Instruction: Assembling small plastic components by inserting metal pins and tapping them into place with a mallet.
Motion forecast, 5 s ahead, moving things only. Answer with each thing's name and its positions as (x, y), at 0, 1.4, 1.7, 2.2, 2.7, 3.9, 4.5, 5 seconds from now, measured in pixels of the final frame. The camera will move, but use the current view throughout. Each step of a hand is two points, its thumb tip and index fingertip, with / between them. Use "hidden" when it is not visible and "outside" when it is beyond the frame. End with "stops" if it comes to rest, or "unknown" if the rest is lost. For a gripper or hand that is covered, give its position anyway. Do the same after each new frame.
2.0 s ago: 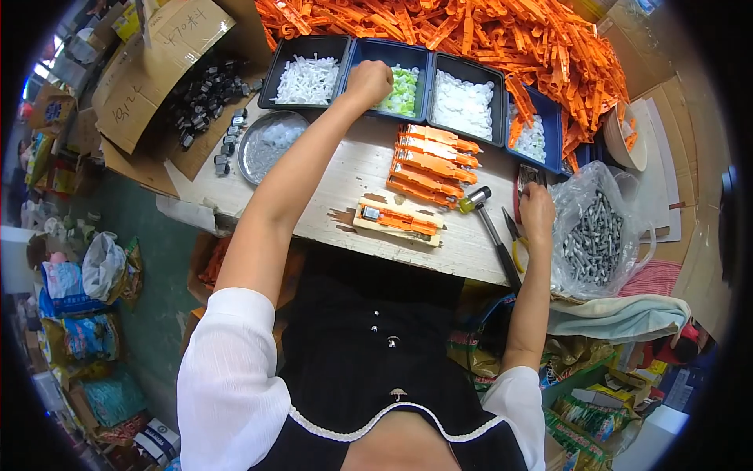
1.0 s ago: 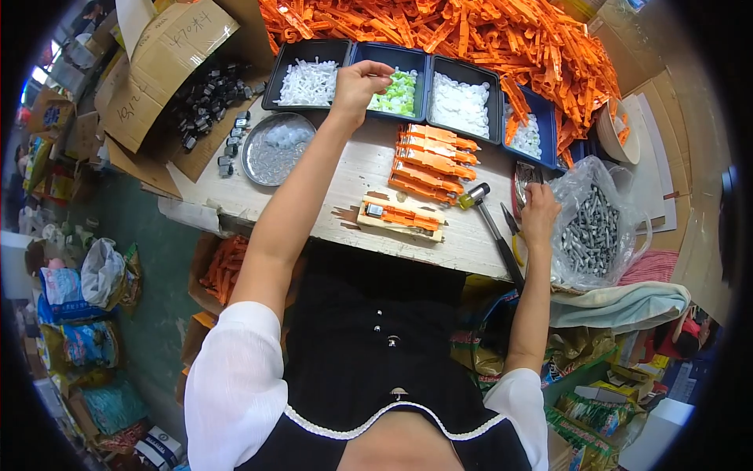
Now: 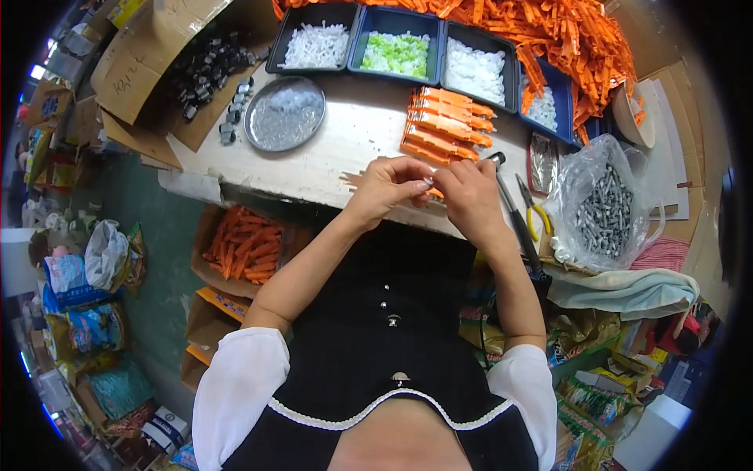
small white plastic gear: (428, 181) (396, 194) (398, 190) (398, 189) (391, 168) hidden hidden hidden
left hand: (427, 183)/(431, 174) (399, 202)/(405, 184) (397, 195)/(402, 181) (395, 193)/(400, 181) (391, 171)/(396, 160) (402, 181)/(395, 169) (461, 78)/(462, 80) (463, 65)/(466, 62)
right hand: (449, 181)/(444, 180) (417, 194)/(411, 185) (409, 198)/(406, 190) (405, 192)/(408, 187) (416, 178)/(417, 175) (437, 179)/(434, 171) (464, 188)/(462, 177) (467, 186)/(467, 176)

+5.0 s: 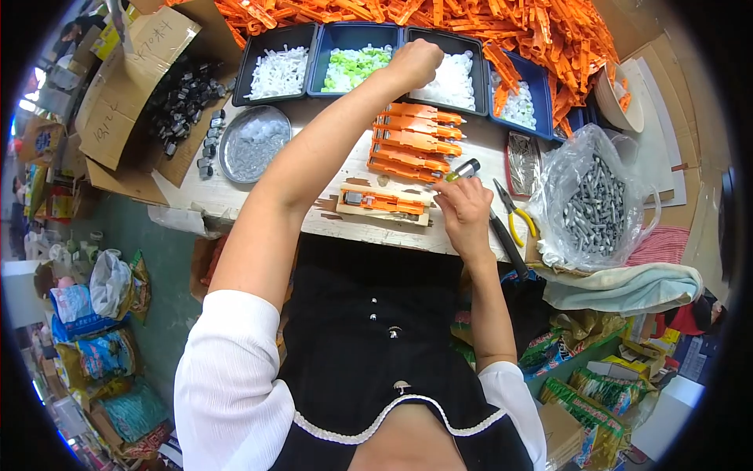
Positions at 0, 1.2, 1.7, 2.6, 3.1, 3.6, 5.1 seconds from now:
small white plastic wheel: hidden (384, 210) (386, 191) (378, 194) hidden hidden hidden
left hand: (428, 70)/(432, 67) (378, 209)/(384, 203) (375, 194)/(379, 189) (377, 206)/(376, 194) (491, 130)/(488, 125) (505, 111)/(506, 111) (413, 204)/(423, 194)
right hand: (440, 198)/(438, 188) (389, 204)/(390, 201) (392, 200)/(393, 195) (396, 206)/(393, 196) (514, 170)/(516, 165) (512, 168)/(514, 167) (440, 186)/(437, 179)

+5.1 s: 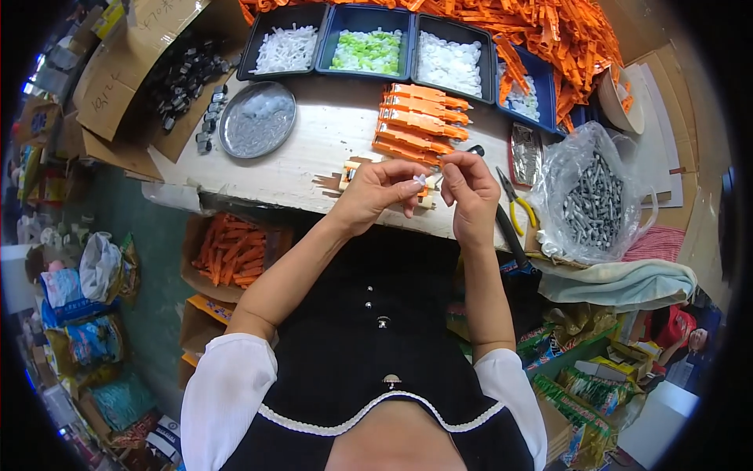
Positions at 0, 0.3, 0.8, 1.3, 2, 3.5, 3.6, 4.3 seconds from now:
small translucent star gear: (420, 180) (411, 190) (400, 191) (398, 193) (382, 176) hidden hidden hidden
left hand: (418, 184)/(428, 176) (405, 193)/(419, 183) (389, 187)/(407, 183) (385, 186)/(405, 185) (371, 172)/(395, 174) (379, 190)/(382, 183) (379, 190)/(381, 183) (387, 187)/(386, 172)
right hand: (446, 167)/(443, 160) (425, 168)/(424, 160) (408, 176)/(409, 171) (404, 177)/(405, 172) (403, 186)/(400, 176) (393, 189)/(397, 185) (393, 188)/(396, 184) (524, 186)/(523, 180)

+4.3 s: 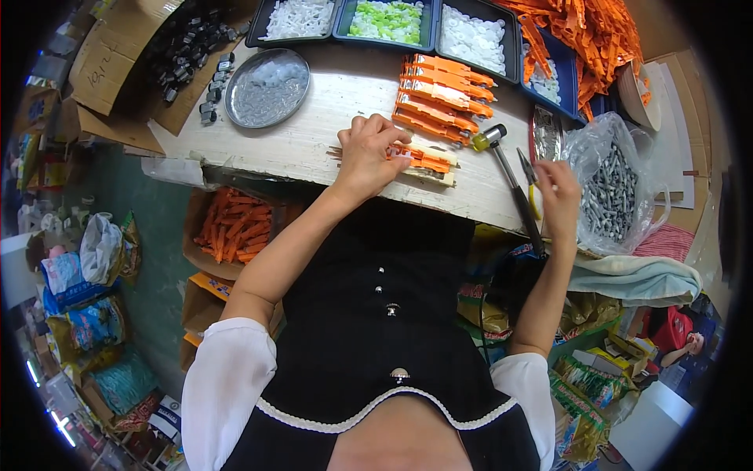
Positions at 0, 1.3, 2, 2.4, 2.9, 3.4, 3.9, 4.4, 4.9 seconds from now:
gray cylindrical nozzle piece: hidden hidden hidden hidden (501, 150) (415, 147) (445, 149) (439, 150) (440, 153)
left hand: (405, 162)/(404, 146) (299, 8)/(303, 5) (265, 83)/(265, 78) (273, 84)/(275, 80) (303, 97)/(308, 89) (373, 137)/(379, 130) (265, 91)/(266, 85) (272, 92)/(277, 88) (279, 88)/(282, 83)
right hand: (545, 170)/(544, 165) (589, 193)/(593, 190) (605, 178)/(610, 172) (602, 170)/(607, 164) (507, 162)/(510, 145) (424, 159)/(425, 144) (453, 162)/(454, 148) stops

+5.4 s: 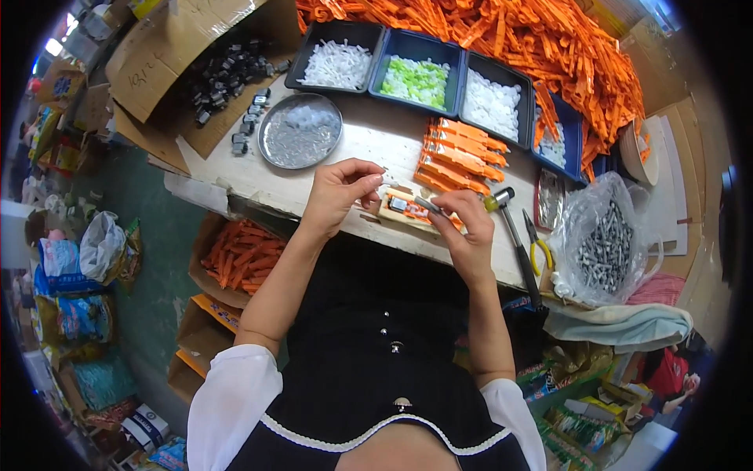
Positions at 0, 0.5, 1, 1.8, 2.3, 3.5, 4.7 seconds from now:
gray cylindrical nozzle piece: (427, 205) (426, 210) (426, 211) (431, 226) (462, 221) (446, 223) (445, 222)
white plastic plunger rod: hidden hidden hidden (416, 224) (432, 213) stops
small metal spring: (387, 180) (410, 199) (411, 201) hidden hidden hidden hidden
left hand: (377, 177)/(382, 172) (401, 199)/(405, 192) (403, 201)/(406, 195) (419, 210)/(422, 212) (421, 217)/(421, 203) (421, 221)/(425, 217) (420, 220)/(426, 216)
right hand: (436, 215)/(439, 202) (432, 219)/(437, 208) (433, 221)/(436, 210) (442, 235)/(442, 224) (464, 228)/(467, 217) (465, 232)/(458, 220) (464, 231)/(459, 220)

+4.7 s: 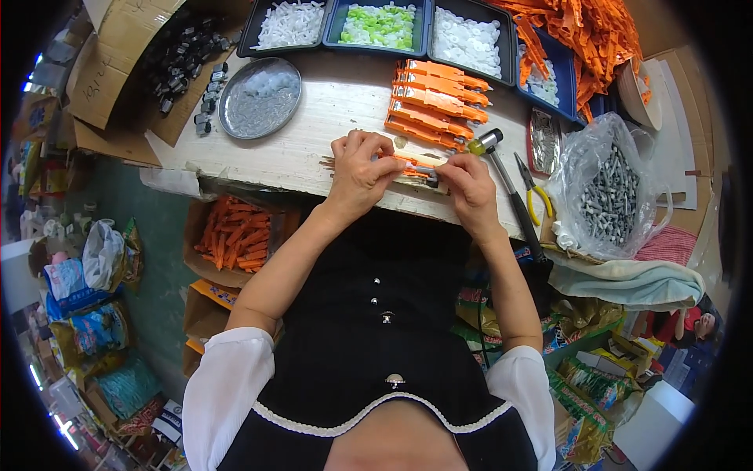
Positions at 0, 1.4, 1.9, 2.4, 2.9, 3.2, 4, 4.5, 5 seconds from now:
small mallet with yellow and black head: (506, 179) (506, 179) (506, 179) (506, 179) (505, 180) (507, 190) (470, 199) (458, 185) (438, 157)
orange plastic cover half: hidden (548, 84) (422, 153) (407, 165) (407, 164) (407, 165) (411, 165) (405, 163) (393, 162)
left hand: (398, 172)/(403, 167) (400, 168)/(402, 151) (386, 171)/(395, 143) (372, 169)/(388, 152) (363, 165)/(399, 161) (360, 167)/(404, 167) (369, 167)/(408, 165) (374, 159)/(395, 138) (372, 164)/(385, 135)
right hand: (450, 179)/(442, 168) (540, 84)/(540, 77) (447, 160)/(442, 156) (491, 172)/(487, 173) (500, 172)/(503, 163) (502, 182)/(504, 168) (452, 185)/(456, 170) (447, 178)/(448, 155) (429, 148)/(433, 144)

